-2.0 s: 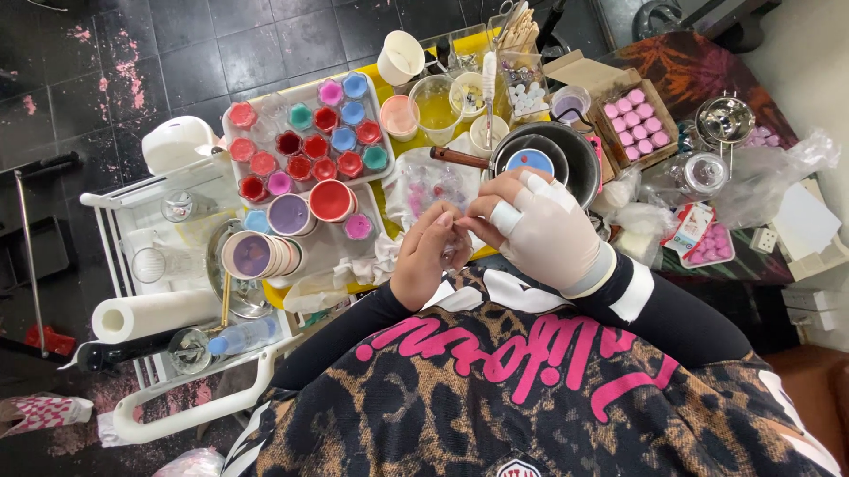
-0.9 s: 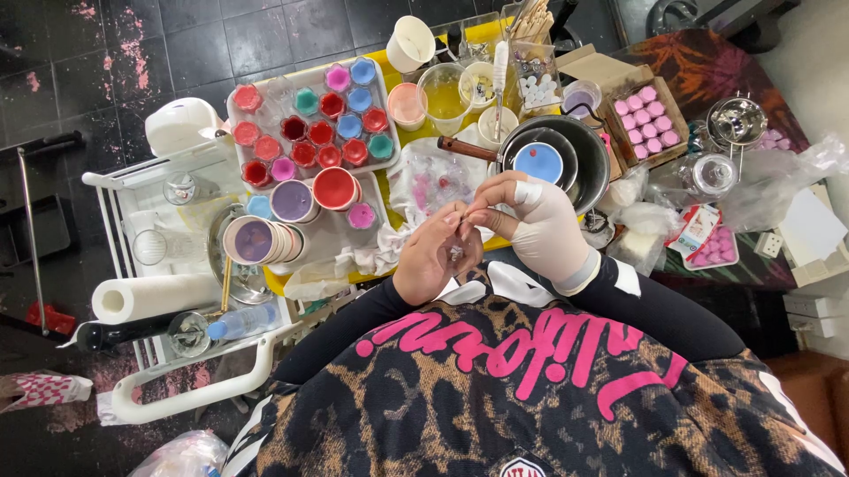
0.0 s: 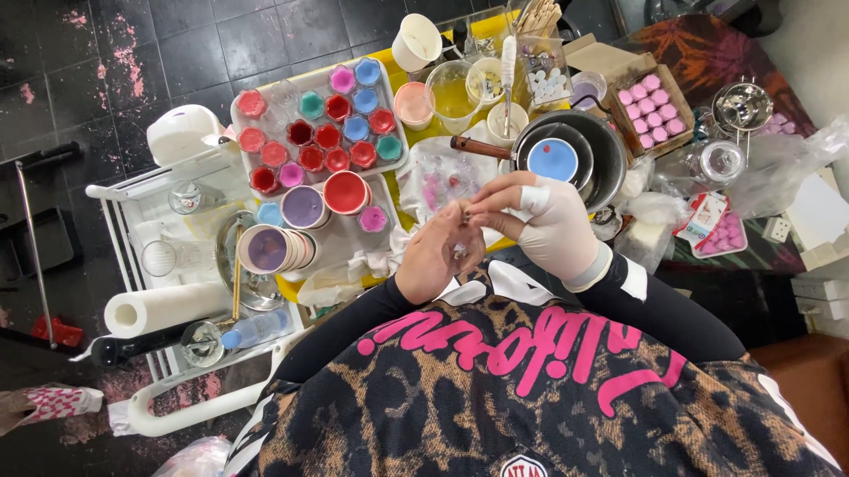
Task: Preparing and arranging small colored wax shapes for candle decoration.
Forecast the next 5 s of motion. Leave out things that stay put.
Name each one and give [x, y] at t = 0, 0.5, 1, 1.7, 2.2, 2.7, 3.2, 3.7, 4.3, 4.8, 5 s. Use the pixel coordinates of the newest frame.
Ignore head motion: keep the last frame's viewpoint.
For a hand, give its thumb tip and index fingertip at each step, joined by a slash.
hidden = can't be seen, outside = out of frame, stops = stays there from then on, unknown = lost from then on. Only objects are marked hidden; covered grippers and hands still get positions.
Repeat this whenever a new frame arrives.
small clear plastic candle cup: [460, 248] [462, 249] [463, 253] [461, 250] [459, 246] [455, 244] [456, 244] [453, 240] [454, 224] [450, 210] [447, 208]
left hand: [447, 204]/[479, 226] [428, 199]/[478, 227] [433, 213]/[484, 236] [432, 216]/[479, 234] [430, 220]/[474, 226] [424, 217]/[469, 226] [426, 214]/[468, 229] [423, 209]/[468, 225] [415, 188]/[465, 206] [411, 177]/[462, 192] [407, 175]/[458, 190]
right hand: [479, 224]/[478, 212] [471, 261]/[474, 248] [471, 268]/[474, 259] [464, 265]/[471, 255] [471, 258]/[473, 244] [463, 255]/[465, 244] [463, 257]/[464, 243] [462, 254]/[462, 240] [463, 237]/[472, 223] [460, 217]/[466, 207] [456, 213]/[457, 203]

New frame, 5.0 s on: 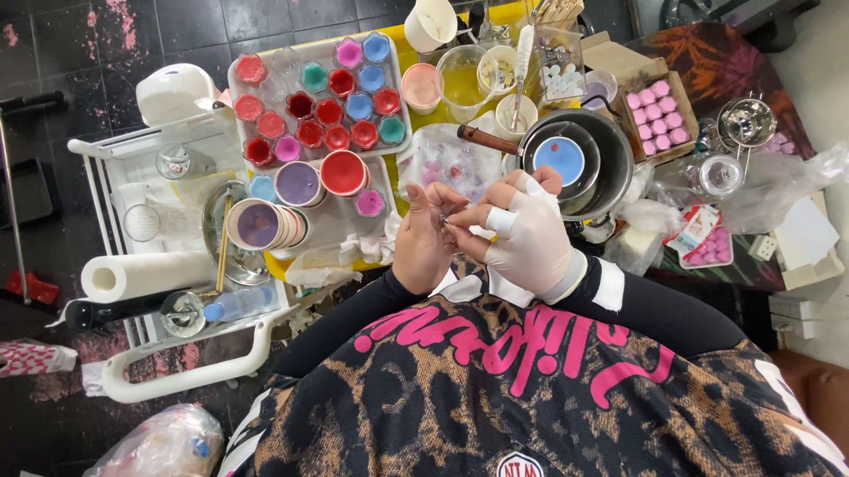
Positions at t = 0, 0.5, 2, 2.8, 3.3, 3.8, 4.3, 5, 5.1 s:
small clear plastic candle cup: hidden hidden hidden hidden [492, 175] [457, 206] [434, 232] [433, 248] [430, 247]
left hand: [407, 185]/[458, 204] [399, 186]/[450, 208] [475, 188]/[467, 189] [446, 207]/[440, 206] [453, 215]/[448, 217] [460, 227]/[456, 219] [420, 197]/[454, 218] [407, 211]/[446, 237] [403, 216]/[444, 240]
right hand: [454, 233]/[457, 224] [468, 241]/[470, 197] [556, 227]/[560, 194] [496, 196]/[487, 176] [501, 195]/[497, 179] [471, 199]/[463, 178] [473, 202]/[458, 186] [504, 124]/[515, 120] [528, 77]/[545, 70]

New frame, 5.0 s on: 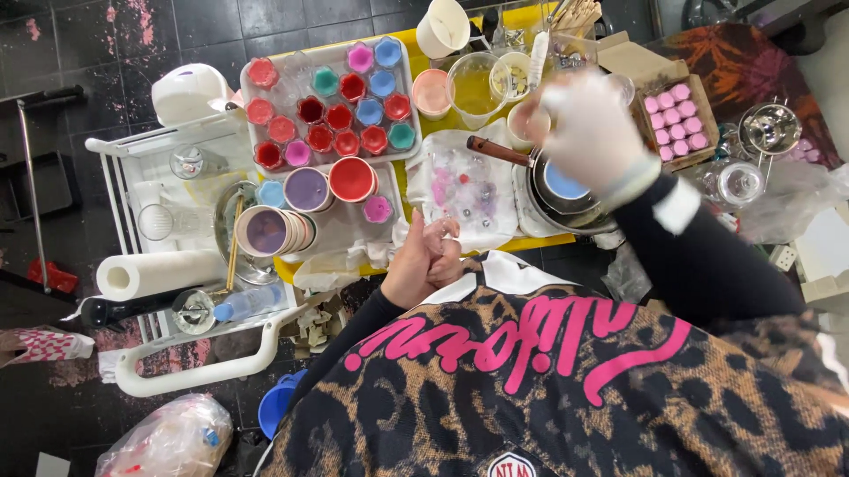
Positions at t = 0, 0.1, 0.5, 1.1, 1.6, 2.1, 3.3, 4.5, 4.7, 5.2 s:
small clear plastic candle cup: [440, 246] [438, 245] [434, 245] [432, 247] [435, 247] [435, 247] [435, 247] [470, 257] [468, 256] [459, 250]
small round adhesive sticker with yellowish backing: hidden hidden hidden hidden hidden hidden hidden [488, 237] [486, 232] [471, 224]
left hand: [416, 209]/[454, 236] [412, 214]/[451, 239] [410, 223]/[447, 244] [408, 226]/[445, 245] [413, 223]/[449, 245] [414, 225]/[450, 245] [415, 224]/[449, 244] [479, 228]/[487, 240] [475, 227]/[483, 238] [462, 223]/[473, 231]
right hand: [513, 125]/[525, 121] [539, 79]/[556, 73] [537, 82]/[532, 76] [532, 72]/[523, 49] [541, 79]/[532, 63] [531, 106]/[527, 73] [526, 105]/[523, 85] [495, 243]/[502, 230] [489, 241]/[495, 221] [477, 234]/[482, 220]

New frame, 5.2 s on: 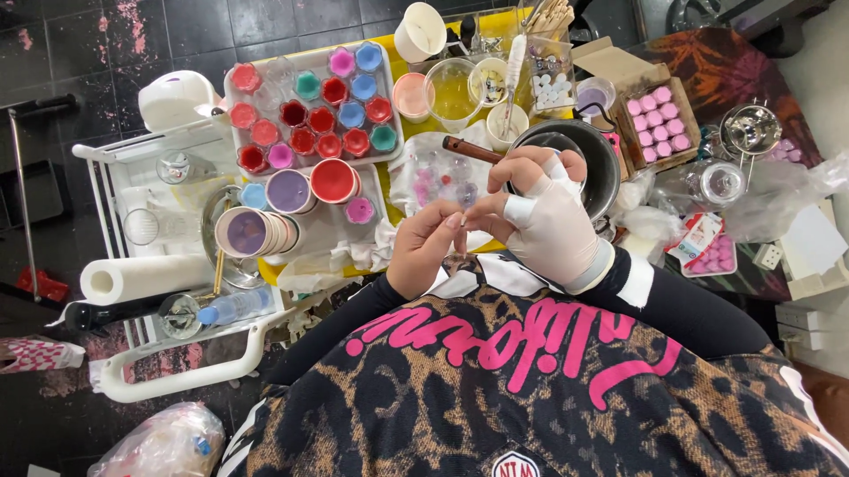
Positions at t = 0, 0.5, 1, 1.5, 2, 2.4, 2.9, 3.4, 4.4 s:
small clear plastic candle cup: [452, 246] [458, 248] [448, 236] [439, 225] [449, 229] [445, 236] [453, 241] stops
small round adhesive sticker with yellowish backing: [464, 220] [469, 223] [462, 214] [446, 236] [456, 238] hidden hidden hidden hidden
left hand: [455, 220]/[465, 227] [457, 220]/[467, 229] [458, 218]/[467, 223] [417, 192]/[448, 206] [429, 195]/[466, 206] [418, 189]/[460, 225] [424, 189]/[469, 224] [423, 189]/[474, 225] [427, 193]/[480, 228]
right hand: [471, 229]/[475, 215] [479, 235]/[484, 217] [474, 216]/[482, 209] [474, 232]/[476, 224] [477, 246]/[470, 235] [478, 238]/[486, 223] [465, 238]/[467, 228] [466, 230]/[460, 222] [473, 239]/[464, 238]

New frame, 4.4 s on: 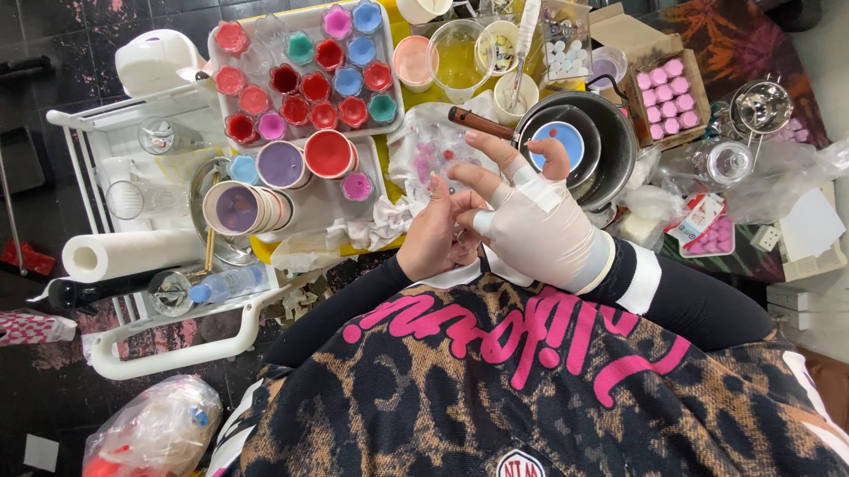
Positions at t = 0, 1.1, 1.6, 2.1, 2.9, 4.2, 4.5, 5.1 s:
small clear plastic candle cup: [460, 228] [460, 234] [460, 233] [456, 232] [459, 231] [452, 210] stops
left hand: [430, 174]/[484, 212] [430, 181]/[481, 216] [433, 182]/[480, 216] [426, 180]/[477, 217] [431, 179]/[479, 218] [413, 169]/[466, 188] [412, 171]/[467, 186] [420, 172]/[459, 198]
right hand: [479, 225]/[470, 224] [471, 224]/[475, 229] [470, 218]/[467, 212] [471, 220]/[467, 226] [473, 224]/[468, 228] [496, 236]/[501, 221] [474, 230]/[480, 224] [528, 172]/[537, 160]

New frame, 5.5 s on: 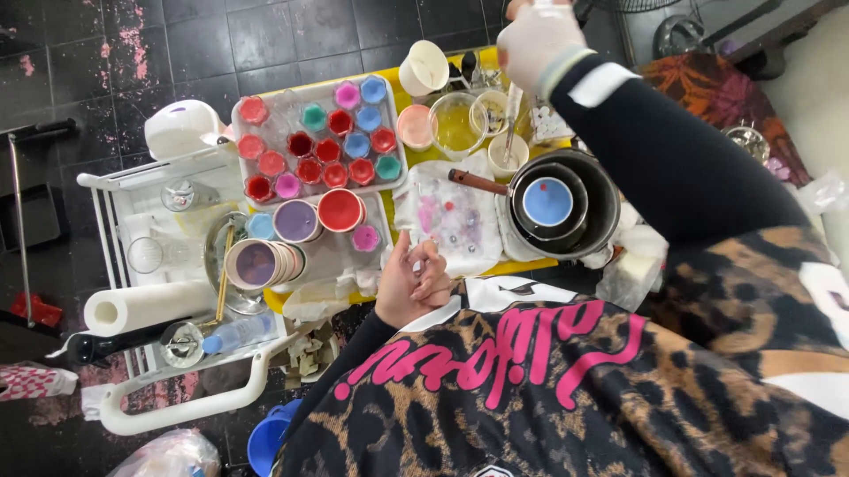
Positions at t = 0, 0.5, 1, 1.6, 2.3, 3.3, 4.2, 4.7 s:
small clear plastic candle cup: [421, 266] [406, 272] [409, 268] [415, 265] [420, 266] [392, 259] [401, 264] [398, 265]
left hand: [403, 230]/[429, 259] [388, 240]/[414, 264] [393, 236]/[420, 262] [402, 235]/[426, 260] [408, 235]/[429, 260] [382, 224]/[404, 248] [394, 232]/[414, 257] [387, 232]/[414, 256]
right hand: [502, 61]/[505, 57] [504, 80]/[500, 48] [504, 87]/[504, 57] [501, 69]/[506, 56] [505, 68]/[505, 64] [453, 268]/[458, 262] [460, 267]/[464, 261] [460, 261]/[453, 255]

